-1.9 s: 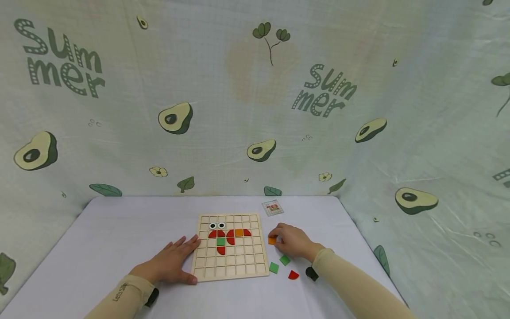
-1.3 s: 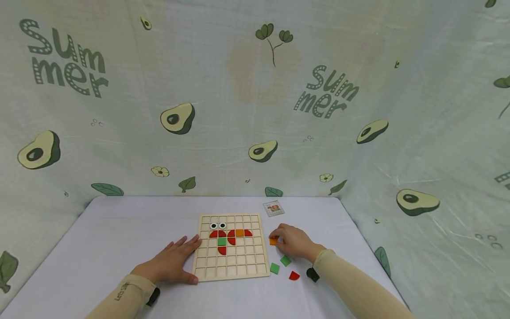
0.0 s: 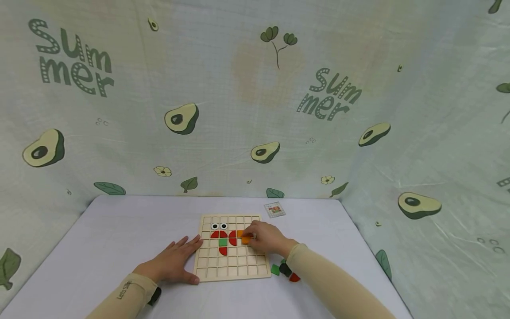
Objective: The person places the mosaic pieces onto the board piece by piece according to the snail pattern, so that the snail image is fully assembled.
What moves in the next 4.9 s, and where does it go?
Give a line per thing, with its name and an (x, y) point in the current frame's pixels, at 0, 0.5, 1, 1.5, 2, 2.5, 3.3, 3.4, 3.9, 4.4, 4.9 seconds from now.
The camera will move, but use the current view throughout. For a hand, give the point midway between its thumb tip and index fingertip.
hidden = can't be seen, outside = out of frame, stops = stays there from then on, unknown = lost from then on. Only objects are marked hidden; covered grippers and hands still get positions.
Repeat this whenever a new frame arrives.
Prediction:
red quarter-circle tile: hidden hidden hidden hidden hidden (316, 261) (314, 262) (310, 259) (300, 256) stops
right hand: (246, 243) (244, 244) (243, 245) (243, 244) (258, 237) (301, 248) (317, 266) (313, 263) (303, 259) stops

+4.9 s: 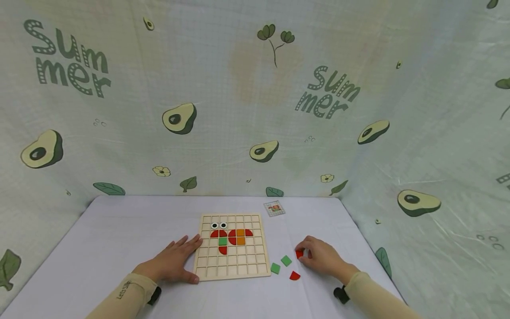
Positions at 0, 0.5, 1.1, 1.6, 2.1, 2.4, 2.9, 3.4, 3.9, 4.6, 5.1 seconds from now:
red quarter-circle tile: (300, 254) (299, 254) (298, 253) (298, 253) (297, 251) (295, 248) (273, 239) (251, 240) stops
right hand: (301, 260) (300, 259) (299, 259) (299, 258) (298, 257) (295, 254) (274, 245) (251, 246) (251, 243) (252, 241) (273, 248)

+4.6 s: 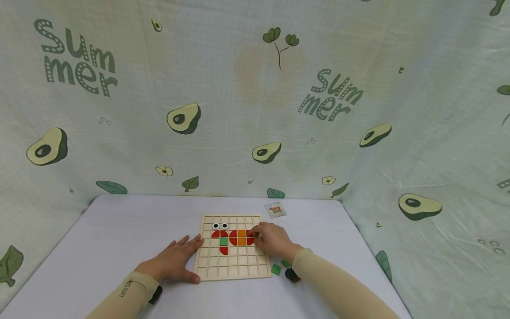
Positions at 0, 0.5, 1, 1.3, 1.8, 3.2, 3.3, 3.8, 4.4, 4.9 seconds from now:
green square tile: (286, 263) (286, 263) (286, 263) (286, 263) (286, 263) (287, 258) (286, 255) (276, 247) (243, 248) (235, 251)
right hand: (254, 241) (274, 249) (288, 256) (289, 258) (289, 261) (288, 262) (288, 260) (277, 251) (243, 251) (235, 253)

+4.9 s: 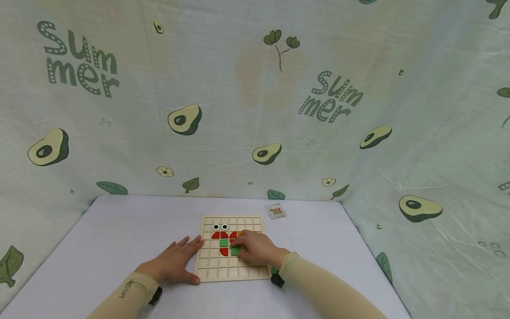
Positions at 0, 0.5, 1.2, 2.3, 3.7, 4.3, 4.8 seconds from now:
green square tile: (274, 271) (274, 271) (274, 271) (276, 268) (269, 248) (245, 252) (243, 251)
right hand: (236, 254) (234, 254) (256, 254) (277, 274) (269, 252) (246, 254) (243, 254)

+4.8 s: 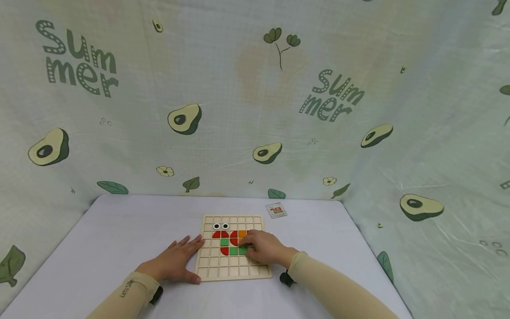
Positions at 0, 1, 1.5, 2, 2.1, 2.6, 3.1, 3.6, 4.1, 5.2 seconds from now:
red quarter-circle tile: (295, 279) (295, 279) (295, 274) (292, 267) (292, 268) (289, 265) (287, 266) (283, 264) stops
right hand: (244, 254) (291, 274) (292, 279) (292, 271) (292, 269) (291, 268) (290, 267) (285, 267) stops

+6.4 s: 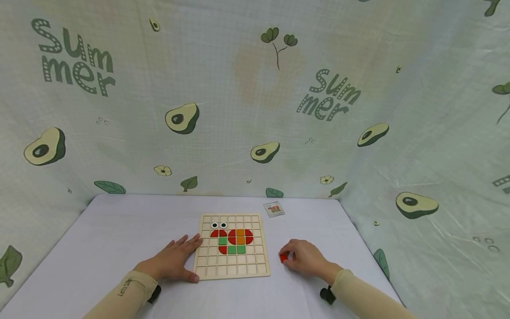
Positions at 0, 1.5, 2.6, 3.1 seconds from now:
red quarter-circle tile: (284, 258) (250, 249) stops
right hand: (284, 264) (252, 254) stops

